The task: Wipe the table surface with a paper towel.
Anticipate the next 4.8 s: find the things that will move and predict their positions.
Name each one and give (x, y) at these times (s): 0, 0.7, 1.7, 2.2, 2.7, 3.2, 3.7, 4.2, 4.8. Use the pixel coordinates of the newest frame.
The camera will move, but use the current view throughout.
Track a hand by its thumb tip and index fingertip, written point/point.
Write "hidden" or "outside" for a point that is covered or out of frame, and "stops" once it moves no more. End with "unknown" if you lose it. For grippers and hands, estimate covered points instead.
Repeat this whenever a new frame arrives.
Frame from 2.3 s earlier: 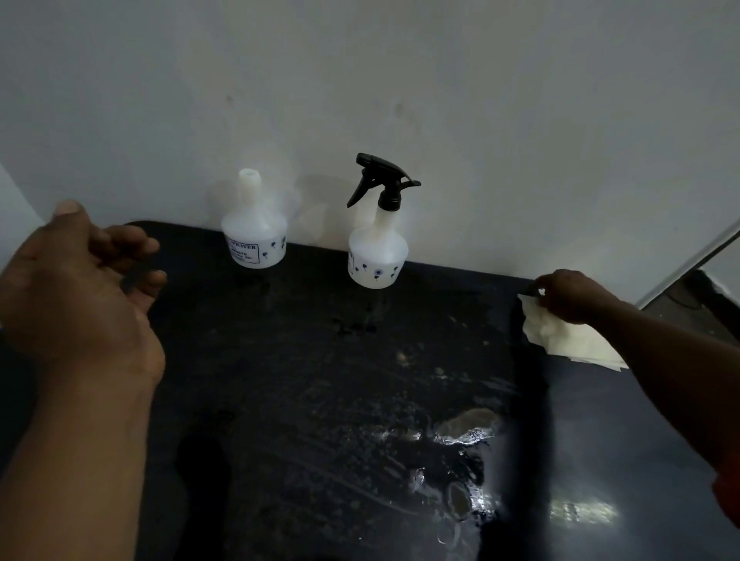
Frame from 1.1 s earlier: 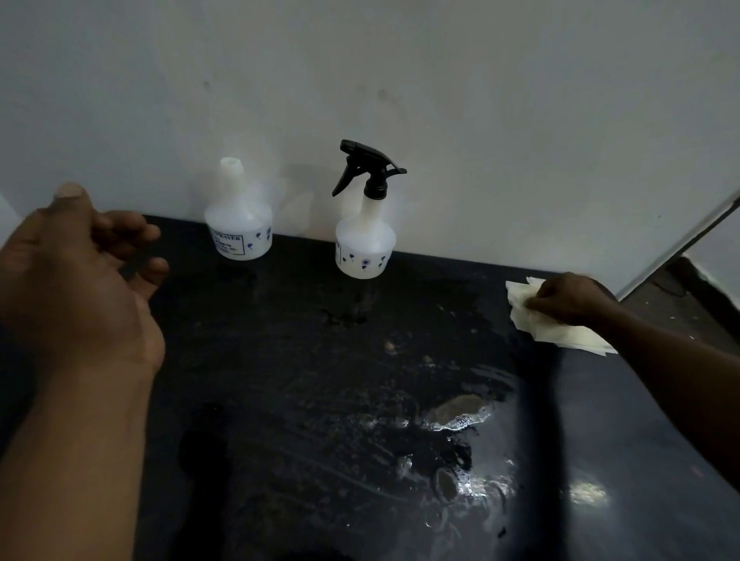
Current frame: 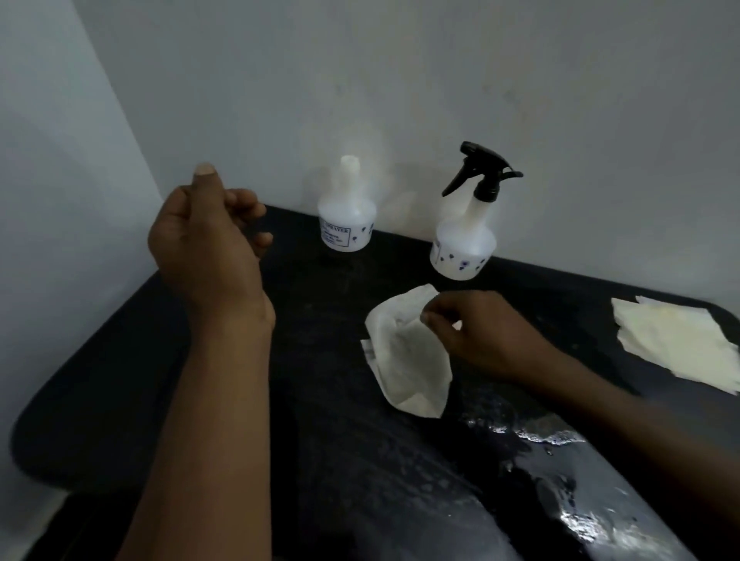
white paper towel: (407, 353) (257, 330) (380, 402) (434, 343) (315, 308) (365, 424) (537, 316) (469, 448) (313, 338)
left hand: (202, 165)/(235, 196) (163, 164)/(203, 190) (187, 154)/(223, 176) (123, 160)/(164, 183) (92, 166)/(134, 193) (108, 149)/(152, 179) (134, 155)/(175, 185) (157, 150)/(194, 176) (110, 156)/(147, 185)
right hand: (422, 315)/(419, 311) (200, 418)/(197, 361) (309, 483)/(341, 429) (365, 323)/(412, 294) (275, 291)/(302, 252) (356, 512)/(333, 419) (497, 295)/(523, 274) (458, 511)/(433, 471) (245, 313)/(270, 276)

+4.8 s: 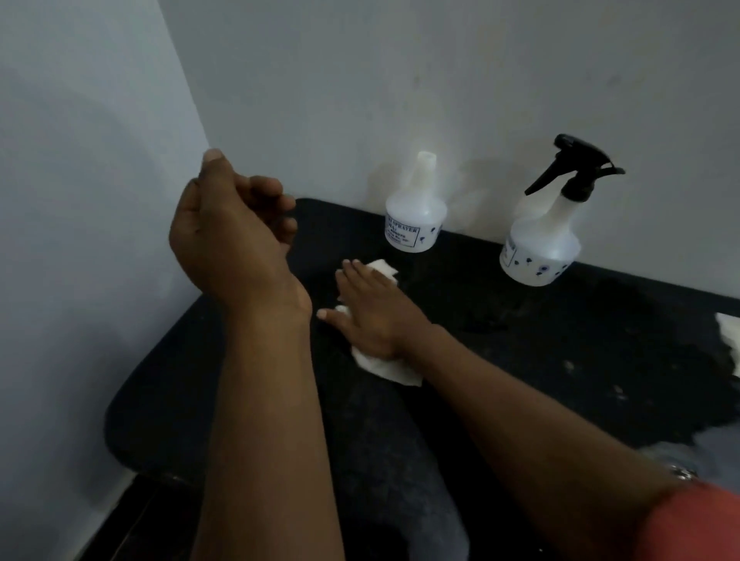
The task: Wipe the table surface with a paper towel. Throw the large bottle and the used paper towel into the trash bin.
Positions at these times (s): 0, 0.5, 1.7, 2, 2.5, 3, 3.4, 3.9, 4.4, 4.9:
white paper towel: (379, 341) (360, 458) (456, 500) (623, 418) (607, 404) (615, 381) (684, 369) hidden hidden hidden
white plastic bottle without spray head: (416, 212) (416, 212) (416, 212) (416, 212) (416, 212) (423, 210) (605, 289) outside hidden hidden
left hand: (214, 154)/(250, 184) (215, 150)/(253, 181) (251, 148)/(290, 177) (283, 150)/(322, 177) (453, 189)/(402, 181) (450, 238)/(412, 204) (627, 365)/(600, 252) outside unknown
right hand: (314, 313)/(334, 275) (351, 487)/(337, 427) (464, 555)/(442, 495) (637, 383)/(619, 395) (641, 381)/(582, 368) (635, 381)/(599, 349) (695, 395)/(687, 335) unknown

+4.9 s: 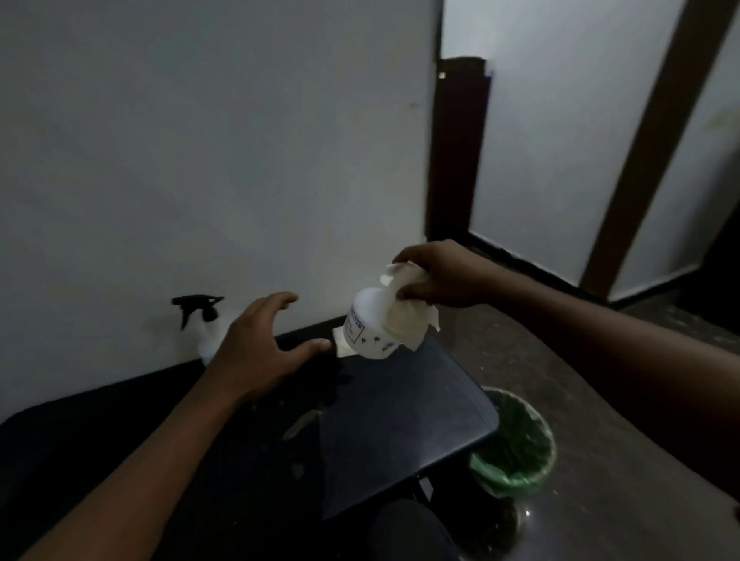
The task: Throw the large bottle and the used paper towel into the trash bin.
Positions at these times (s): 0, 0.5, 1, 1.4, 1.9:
white paper towel: (410, 308) (529, 361) (527, 381) (525, 393) (522, 394)
white plastic bottle without spray head: (375, 323) (514, 366) (510, 384) (507, 401) (503, 453)
left hand: (331, 342)/(298, 294) (385, 298)/(368, 269) (367, 306)/(359, 289) (360, 311)/(351, 294) (360, 311)/(351, 295)
right hand: (398, 292)/(391, 264) (518, 345)/(511, 323) (518, 367)/(515, 347) (520, 378)/(514, 355) (517, 376)/(516, 373)

